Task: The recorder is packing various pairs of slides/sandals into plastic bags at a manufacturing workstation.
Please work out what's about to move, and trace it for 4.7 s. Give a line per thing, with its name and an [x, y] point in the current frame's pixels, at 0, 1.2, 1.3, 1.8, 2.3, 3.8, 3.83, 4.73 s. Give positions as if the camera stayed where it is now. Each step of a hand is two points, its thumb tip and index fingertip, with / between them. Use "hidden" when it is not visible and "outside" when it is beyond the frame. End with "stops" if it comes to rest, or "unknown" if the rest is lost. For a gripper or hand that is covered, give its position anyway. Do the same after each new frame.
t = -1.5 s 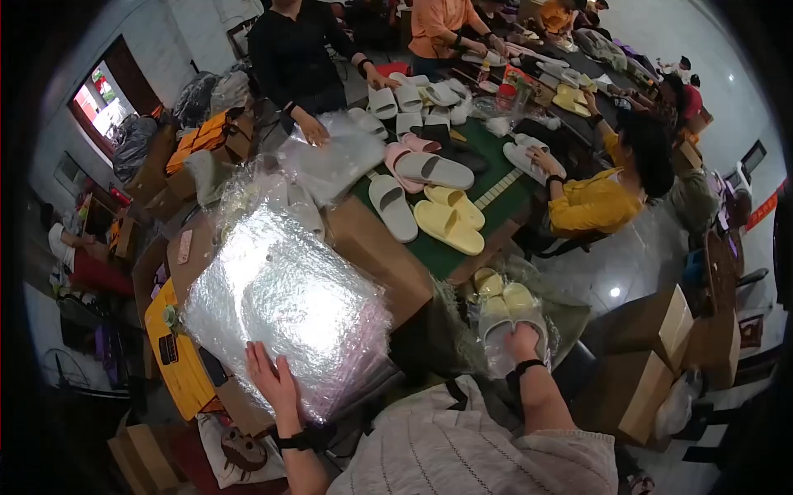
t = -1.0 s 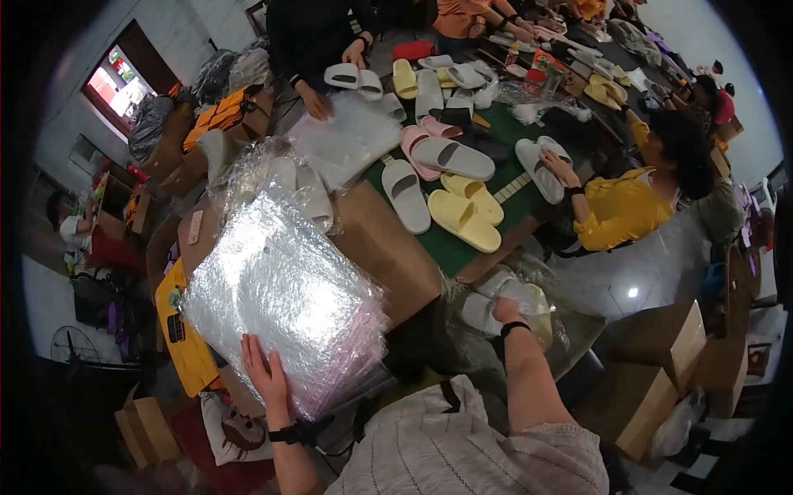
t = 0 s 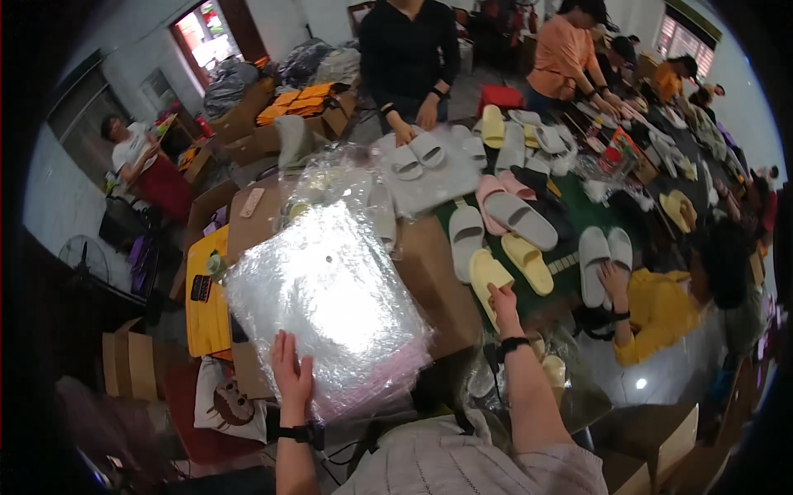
yellow slide sandal: [492, 285] [315, 337] [320, 346] [309, 351] [306, 347] [406, 348] [410, 349] [413, 391]
yellow slide sandal: [528, 262] [528, 262] [528, 262] [528, 262] [528, 262] [487, 283] [493, 285] [505, 328]
left hand: [306, 358]/[291, 336] [323, 351]/[313, 333] [323, 355]/[319, 341] [315, 352]/[308, 335] [311, 350]/[307, 333] [332, 359]/[309, 329] [333, 362]/[311, 331] [333, 372]/[327, 355]
right hand: [488, 284]/[492, 290] [301, 355]/[305, 344] [306, 366]/[312, 353] [264, 367]/[274, 342] [308, 343]/[324, 328] [423, 340]/[436, 334] [429, 343]/[441, 335] [439, 386]/[444, 375]

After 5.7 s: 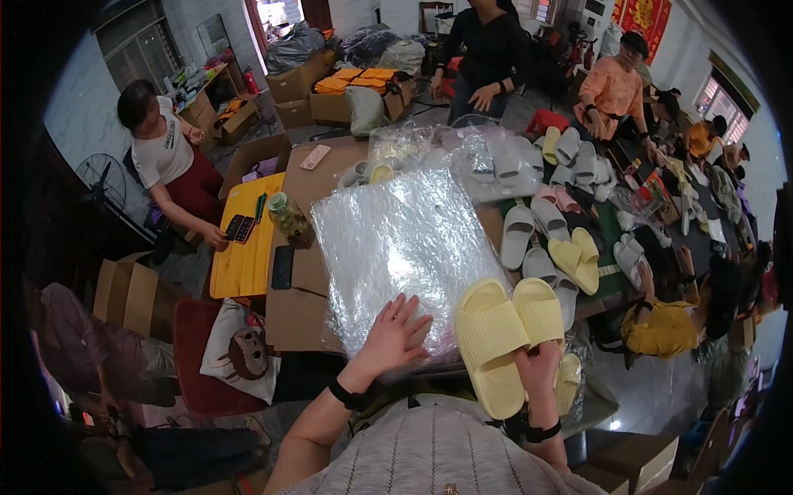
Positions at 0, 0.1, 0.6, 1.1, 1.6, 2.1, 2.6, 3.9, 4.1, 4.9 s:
yellow slide sandal: [489, 346] [487, 346] [453, 368] [456, 362] [443, 357] [449, 352] [451, 345] [406, 253] [393, 261] [392, 261]
yellow slide sandal: [540, 322] [538, 322] [502, 334] [498, 323] [479, 320] [488, 317] [490, 311] [453, 234] [441, 247] [438, 244]
left hand: [427, 347]/[428, 317] [424, 342]/[427, 317] [408, 302]/[417, 293] [417, 316]/[430, 300] [425, 326]/[444, 310] [407, 305]/[420, 292] [438, 335]/[456, 322] [445, 368]/[465, 353] [433, 367]/[445, 345] [388, 288]/[382, 263]
right hand: [516, 345]/[525, 329] [515, 346]/[524, 329] [482, 365]/[484, 341] [469, 354]/[478, 341] [445, 348]/[460, 344] [457, 343]/[470, 342] [463, 335]/[469, 327] [422, 255]/[437, 251] [428, 286]/[431, 268] [406, 260]/[428, 259]

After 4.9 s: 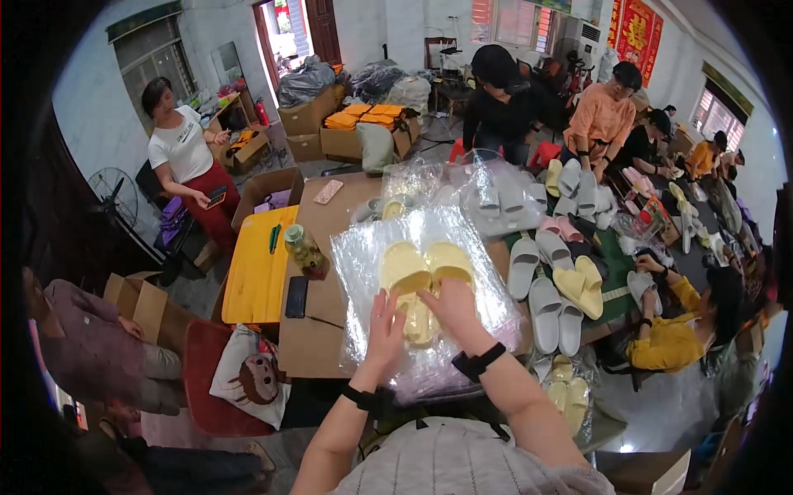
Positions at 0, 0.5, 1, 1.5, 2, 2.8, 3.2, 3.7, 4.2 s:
yellow slide sandal: [408, 291] [441, 289] [557, 385] [537, 391] [534, 391] [534, 391] hidden hidden hidden
yellow slide sandal: [451, 275] [484, 279] [583, 394] [563, 388] [575, 391] hidden hidden hidden hidden
clear plastic bag: [424, 292] [454, 290] [560, 393] [544, 396] [536, 397] [536, 397] hidden hidden hidden
pair of grey slides: [555, 317] [555, 317] [555, 317] [555, 317] [556, 309] [562, 280] [454, 309] [516, 306] [540, 339]
left hand: [404, 316]/[398, 293] [415, 327]/[400, 303] [404, 329]/[394, 304] [391, 329]/[385, 305] [399, 333]/[390, 308] [415, 331]/[401, 308] [419, 333]/[416, 312] [414, 332]/[404, 307] [433, 358]/[431, 331]
right hand: [421, 290]/[441, 289] [458, 285]/[468, 289] [563, 390]/[568, 394] [538, 401]/[546, 400] [552, 325]/[561, 322] [561, 294]/[557, 293] [459, 317]/[468, 309] [523, 310]/[533, 314] [548, 357]/[557, 361]

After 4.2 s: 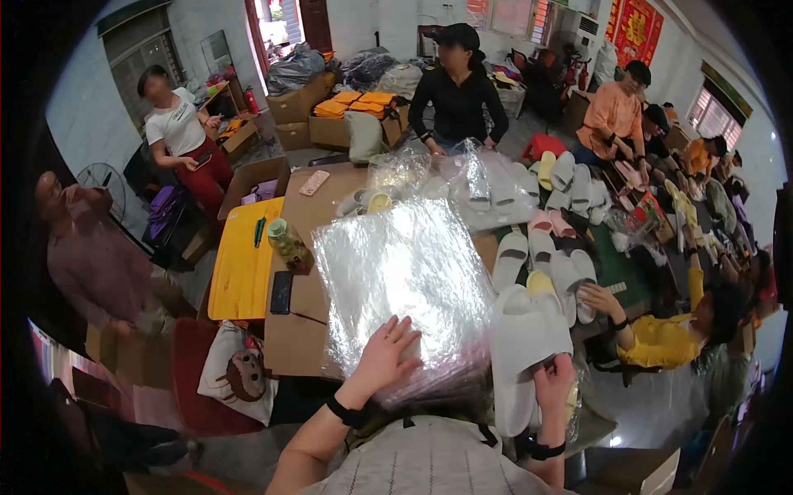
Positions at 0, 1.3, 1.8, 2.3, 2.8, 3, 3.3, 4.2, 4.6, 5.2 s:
pair of grey slides: [529, 349] [514, 359] [513, 358] [499, 360] [497, 334] [508, 329] [506, 354] [478, 365] [464, 370] [459, 365]
left hand: [419, 361]/[416, 332] [403, 324]/[411, 321] [412, 340]/[420, 329] [420, 352]/[423, 329] [422, 371]/[431, 337] [418, 346]/[424, 330] [404, 316]/[418, 317] [422, 333]/[433, 317] [429, 337]/[444, 316] [436, 352]/[454, 334]
right hand: [537, 362]/[547, 365] [524, 375]/[534, 360] [523, 372]/[533, 359] [511, 380]/[519, 363] [501, 341]/[512, 338] [514, 336]/[526, 334] [521, 369]/[531, 354] [474, 374]/[485, 366] [463, 385]/[468, 373] [460, 372]/[469, 365]

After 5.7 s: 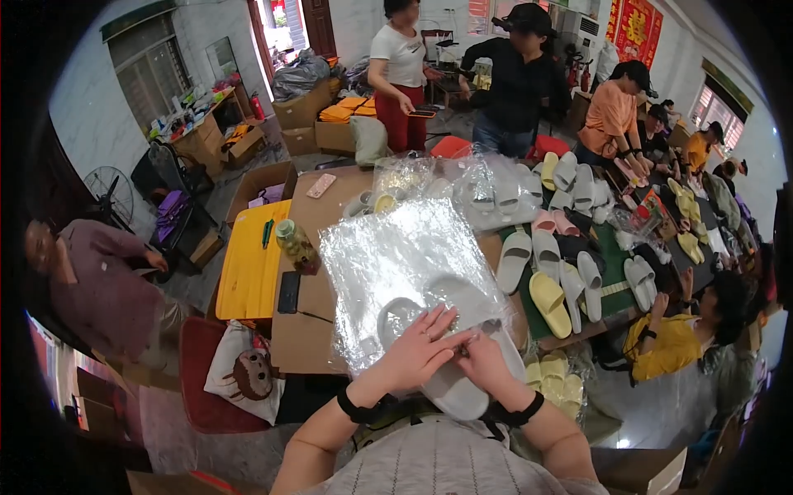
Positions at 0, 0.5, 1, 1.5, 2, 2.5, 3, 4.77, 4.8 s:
pair of grey slides: [446, 340] [419, 294] [405, 297] [423, 275] [418, 284] [421, 284] [414, 285] hidden hidden
left hand: [450, 354]/[469, 332] [447, 368]/[465, 345] [439, 357]/[456, 335] [449, 390]/[470, 365] [405, 322]/[391, 290] [412, 322]/[393, 284] [401, 320]/[387, 287] [407, 313]/[392, 286] [408, 317]/[393, 290]
right hand: [454, 356]/[457, 341] [429, 301]/[433, 293] [411, 317]/[414, 307] [424, 280]/[434, 274] [452, 402]/[448, 398] [421, 290]/[440, 286] [410, 279]/[423, 281] [572, 283]/[577, 276] [545, 272]/[550, 265]

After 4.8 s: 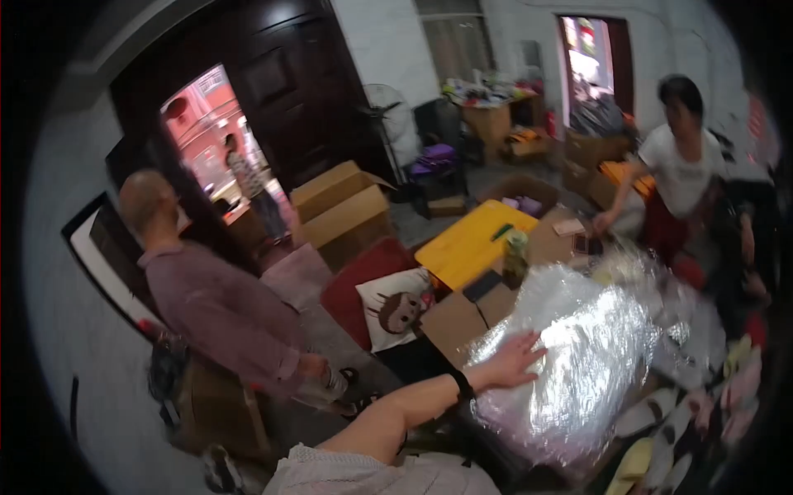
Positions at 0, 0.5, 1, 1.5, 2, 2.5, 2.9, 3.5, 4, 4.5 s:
grey slide sandal: hidden hidden [650, 350] [542, 361] [548, 366] [548, 366] [548, 365] [582, 390] [544, 377] [554, 380]
grey slide sandal: [661, 466] [661, 466] [661, 466] [661, 466] [618, 340] [593, 359] [594, 369] [623, 401] [590, 389] [596, 388]
right hand: [655, 433]/[664, 430] [680, 396]/[688, 392] [626, 390]/[641, 386] [551, 369]/[563, 362] [613, 362]/[621, 358] [588, 366]/[594, 375] [568, 371]/[584, 373] [602, 403]/[606, 413] [549, 385]/[580, 389] [567, 384]/[581, 391]

